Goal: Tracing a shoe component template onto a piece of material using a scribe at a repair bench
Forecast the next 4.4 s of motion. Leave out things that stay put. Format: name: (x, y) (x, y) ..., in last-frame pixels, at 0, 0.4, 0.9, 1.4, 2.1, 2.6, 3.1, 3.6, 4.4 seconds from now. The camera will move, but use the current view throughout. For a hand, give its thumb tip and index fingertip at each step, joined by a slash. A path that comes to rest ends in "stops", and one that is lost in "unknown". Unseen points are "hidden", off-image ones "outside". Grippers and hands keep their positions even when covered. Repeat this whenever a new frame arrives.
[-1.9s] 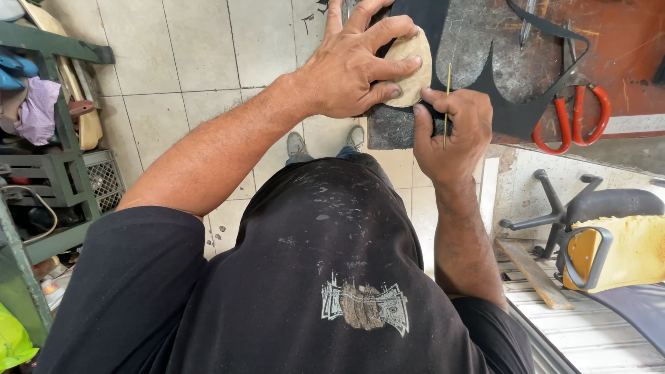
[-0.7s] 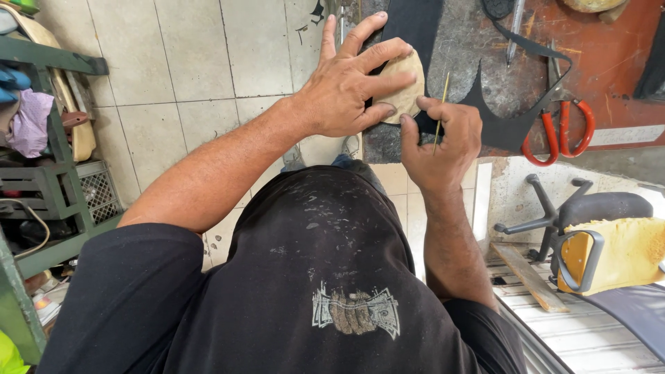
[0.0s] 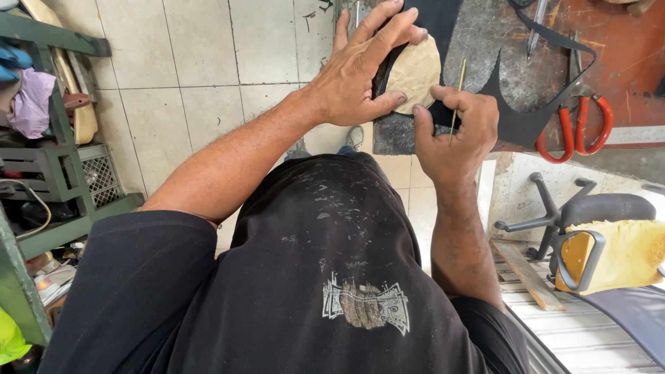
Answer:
tan oval shoe template: (414, 73) (423, 72) (423, 78) (424, 74) (429, 76) (428, 81) (435, 69) (427, 76) (431, 58)
thin brass scribe: (457, 100) (458, 101) (459, 98) (461, 100) (464, 98) (457, 102) (465, 86) (460, 103) (460, 95)
left hand: (398, 99)/(410, 17) (405, 94)/(409, 84) (410, 90)/(402, 81) (413, 92)/(403, 82) (419, 100)/(411, 82) (407, 110)/(400, 91) (413, 88)/(397, 93) (425, 91)/(414, 84) (420, 96)/(418, 80)
right hand: (420, 106)/(445, 102) (421, 107)/(442, 101) (421, 106)/(443, 97) (423, 107)/(447, 99) (426, 107)/(448, 98) (428, 114)/(446, 105) (447, 91)/(452, 94) (432, 106)/(442, 100) (433, 108)/(445, 94)

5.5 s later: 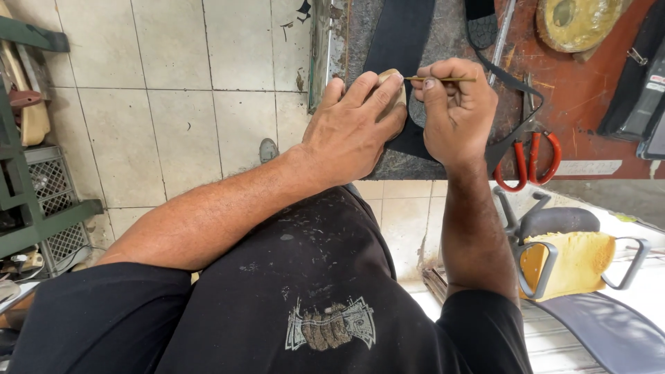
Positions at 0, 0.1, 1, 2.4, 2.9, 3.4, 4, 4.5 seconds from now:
thin brass scribe: (439, 79) (439, 80) (436, 110) (422, 70) (416, 69) (414, 67) (423, 67) (430, 89)
right hand: (434, 75)/(435, 71) (431, 75)/(430, 75) (432, 103)/(424, 107) (415, 65)/(411, 63) (404, 63)/(401, 61) (403, 65)/(400, 64) (414, 62)/(413, 62) (421, 84)/(420, 83)

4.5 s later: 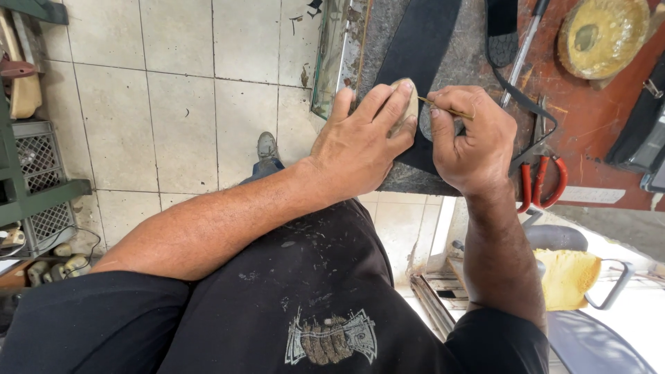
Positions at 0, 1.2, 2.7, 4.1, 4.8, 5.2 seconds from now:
thin brass scribe: (446, 108) (440, 153) (423, 168) (423, 155) (423, 156) (410, 154)
left hand: (392, 146)/(415, 124) (391, 141)/(408, 137) (391, 133)/(393, 146) (385, 133)/(395, 142) (383, 130)/(398, 133) (385, 136)/(397, 134)
right hand: (436, 102)/(436, 100) (439, 151)/(429, 149) (414, 163)/(406, 166) (407, 153)/(408, 152) (411, 152)/(409, 154) (397, 153)/(398, 153)

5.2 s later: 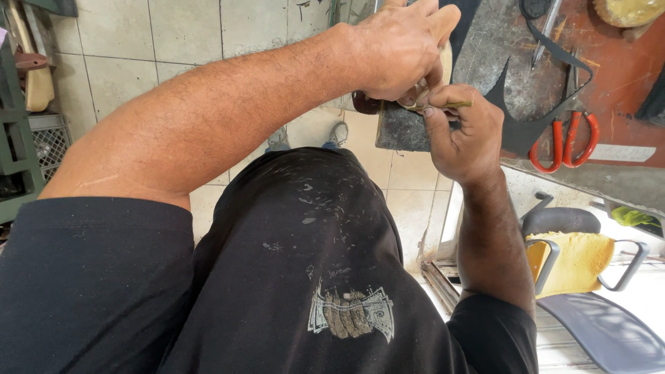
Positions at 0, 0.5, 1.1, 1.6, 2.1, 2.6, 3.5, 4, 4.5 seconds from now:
tan oval shoe template: (442, 69) (446, 65) (421, 69) (423, 67) (421, 71) (422, 71) (424, 51) (416, 70) (408, 89)
thin brass scribe: (447, 105) (458, 108) (484, 20) (482, 22) (465, 34) (445, 53) (570, 65) (452, 116) (434, 95)
left hand: (414, 97)/(427, 93) (433, 92)/(432, 96) (453, 105)/(444, 75) (442, 105)/(449, 72) (445, 121)/(448, 75) (443, 138)/(448, 93) (461, 98)/(448, 105) (446, 73)/(435, 77) (406, 63)/(425, 86)
right hand: (433, 104)/(434, 104) (448, 100)/(450, 104) (477, 14)/(481, 16) (473, 16)/(475, 20) (453, 29)/(454, 33) (431, 50)/(434, 55) (569, 62)/(581, 57) (433, 107)/(439, 111) (422, 91)/(420, 100)

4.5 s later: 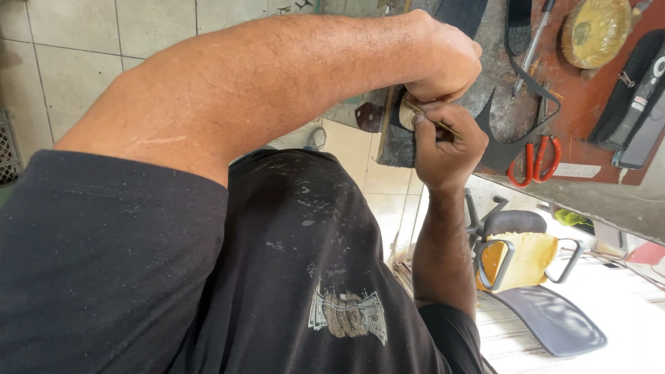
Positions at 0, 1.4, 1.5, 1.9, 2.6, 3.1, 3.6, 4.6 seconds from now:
tan oval shoe template: (409, 111) (408, 111) (409, 111) (412, 111) (443, 106) (467, 31) (464, 28) (483, 16)
thin brass scribe: (435, 119) (430, 120) (431, 122) (430, 135) (491, 177) (488, 164) (488, 100) hidden
left hand: (409, 88)/(424, 109) (413, 82)/(428, 113) (408, 90)/(431, 113) (406, 102)/(426, 111) (422, 125)/(422, 121) outside (452, 40)/(467, 4) outside
right hand: (424, 115)/(424, 123) (425, 114)/(420, 127) (423, 116)/(418, 127) (429, 134)/(420, 138) (472, 156)/(476, 153) (469, 161)/(477, 152) (475, 87)/(479, 79) (471, 33)/(503, 22)

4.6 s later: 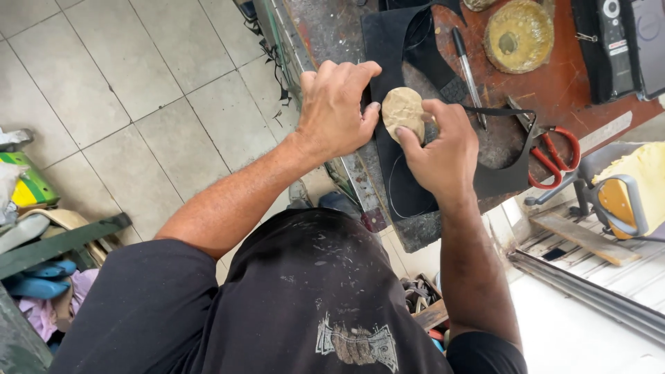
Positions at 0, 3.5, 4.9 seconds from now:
tan oval shoe template: (403, 114) (282, 267) (414, 161)
black leather strip: (389, 73) (354, 39) hidden
left hand: (375, 107)/(377, 73) outside unknown
right hand: (403, 129)/(421, 110) (279, 254)/(280, 257) (417, 169)/(434, 157)

